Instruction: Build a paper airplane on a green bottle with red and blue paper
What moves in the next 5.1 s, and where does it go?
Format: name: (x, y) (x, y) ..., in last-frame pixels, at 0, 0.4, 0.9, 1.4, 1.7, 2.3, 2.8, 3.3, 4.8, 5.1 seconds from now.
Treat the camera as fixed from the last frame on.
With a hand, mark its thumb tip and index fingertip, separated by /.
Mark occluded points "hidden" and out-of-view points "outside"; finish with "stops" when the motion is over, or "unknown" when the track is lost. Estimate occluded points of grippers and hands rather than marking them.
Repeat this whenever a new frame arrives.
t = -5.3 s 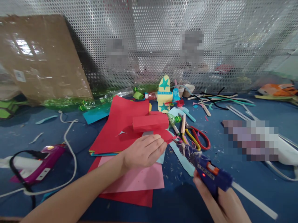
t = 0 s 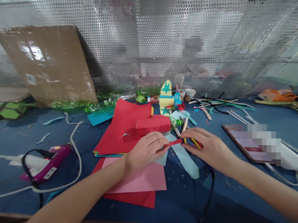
red paper wing: (174, 142) (168, 138) (164, 134) (164, 136) (163, 136) (164, 135) (164, 135) (164, 135) (164, 133) (163, 132)
left hand: (168, 146)/(169, 147) (164, 137)/(164, 139) (161, 130)/(160, 131) (158, 128)/(158, 129) (158, 127)/(158, 129) (154, 124)/(155, 124) stops
right hand: (183, 142)/(180, 139) (178, 136)/(175, 137) (169, 128)/(171, 131) (167, 128)/(169, 131) (168, 126)/(169, 128) (167, 126)/(169, 128) (166, 126)/(167, 126) (166, 125)/(168, 123) unknown

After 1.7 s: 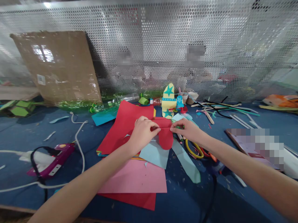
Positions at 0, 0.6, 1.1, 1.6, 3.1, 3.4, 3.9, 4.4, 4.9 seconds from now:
left hand: (160, 129)/(160, 131) (157, 126)/(158, 126) (156, 127)/(158, 127) (159, 127)/(158, 127) (158, 127)/(156, 127) (157, 126)/(157, 125) stops

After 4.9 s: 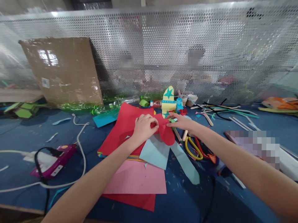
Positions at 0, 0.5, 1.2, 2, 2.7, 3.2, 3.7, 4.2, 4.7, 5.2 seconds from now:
dark blue hot glue gun: (220, 166) (220, 166) (220, 166) (220, 166) (220, 166) (220, 166) (220, 166) (242, 159) (199, 138) (170, 132)
red paper wing: (167, 135) (167, 135) (166, 135) (169, 144) (168, 146) (169, 144) (167, 143) (163, 145) (161, 148) (160, 148)
green bottle wrapped in red paper: (158, 125) (158, 125) (158, 125) (159, 129) (156, 129) (157, 130) (157, 128) (156, 128) (156, 129) (155, 130)
left hand: (157, 126)/(157, 126) (157, 126)/(156, 126) (151, 125)/(156, 123) (152, 142)/(150, 117) (154, 135)/(152, 120) (154, 134)/(151, 118) (148, 130)/(146, 116) (144, 127)/(144, 113) (146, 129)/(149, 115) (151, 137)/(157, 121)

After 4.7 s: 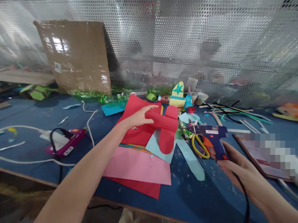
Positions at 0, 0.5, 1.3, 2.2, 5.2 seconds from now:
dark blue hot glue gun: (214, 134) (183, 123) (176, 129) (174, 129) (236, 132)
left hand: (154, 122)/(158, 108) (159, 129)/(165, 115) (162, 132)/(166, 115) (162, 130)/(166, 115) (163, 128)/(164, 115)
right hand: (214, 157)/(215, 141) (186, 137)/(188, 138) (181, 141)/(184, 145) (181, 141)/(188, 146) (228, 136)/(225, 133)

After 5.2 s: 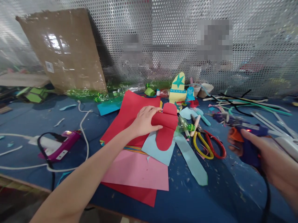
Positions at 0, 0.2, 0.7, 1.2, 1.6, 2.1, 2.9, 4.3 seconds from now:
dark blue hot glue gun: (247, 132) (234, 133) (236, 131) (229, 134) (221, 136) stops
red paper wing: (164, 139) (164, 138) (164, 139) (165, 140) (165, 140) (164, 138) (165, 142) (189, 122)
green bottle wrapped in red paper: (163, 120) (163, 120) (163, 120) (162, 120) (163, 121) (162, 120) (163, 121) (169, 112)
left hand: (161, 126)/(162, 112) (160, 126)/(161, 112) (160, 126)/(161, 112) (161, 127)/(161, 113) (161, 128)/(162, 112) (160, 126)/(161, 112) (159, 128)/(160, 108) (158, 127)/(158, 107)
right hand: (235, 135)/(233, 132) (223, 134)/(221, 131) (229, 133)/(228, 130) unknown

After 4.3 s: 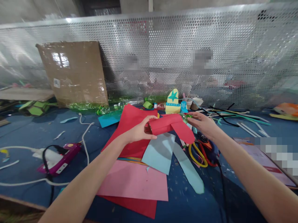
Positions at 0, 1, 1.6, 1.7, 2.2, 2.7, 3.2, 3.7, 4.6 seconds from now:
red paper wing: (184, 132) (185, 113) (179, 115) (179, 115) (174, 113) (175, 115) (167, 113) (161, 117) (177, 119)
green bottle wrapped in red paper: (166, 124) (168, 115) (163, 120) (164, 120) (162, 119) (162, 121) (150, 120) (147, 120) (164, 123)
left hand: (157, 137)/(156, 119) (168, 135)/(160, 118) (163, 128)/(166, 126) (164, 130)/(166, 126) (165, 126)/(162, 121) (162, 127)/(165, 125) (150, 126)/(150, 127) (144, 125)/(145, 120) (162, 130)/(154, 117)
right hand: (186, 117)/(186, 114) (169, 124)/(164, 127) (167, 127)/(161, 129) (167, 128)/(161, 129) (164, 129)/(161, 128) (165, 131)/(160, 129) (168, 132)/(162, 130) (169, 131)/(167, 132) (173, 124)/(175, 127)

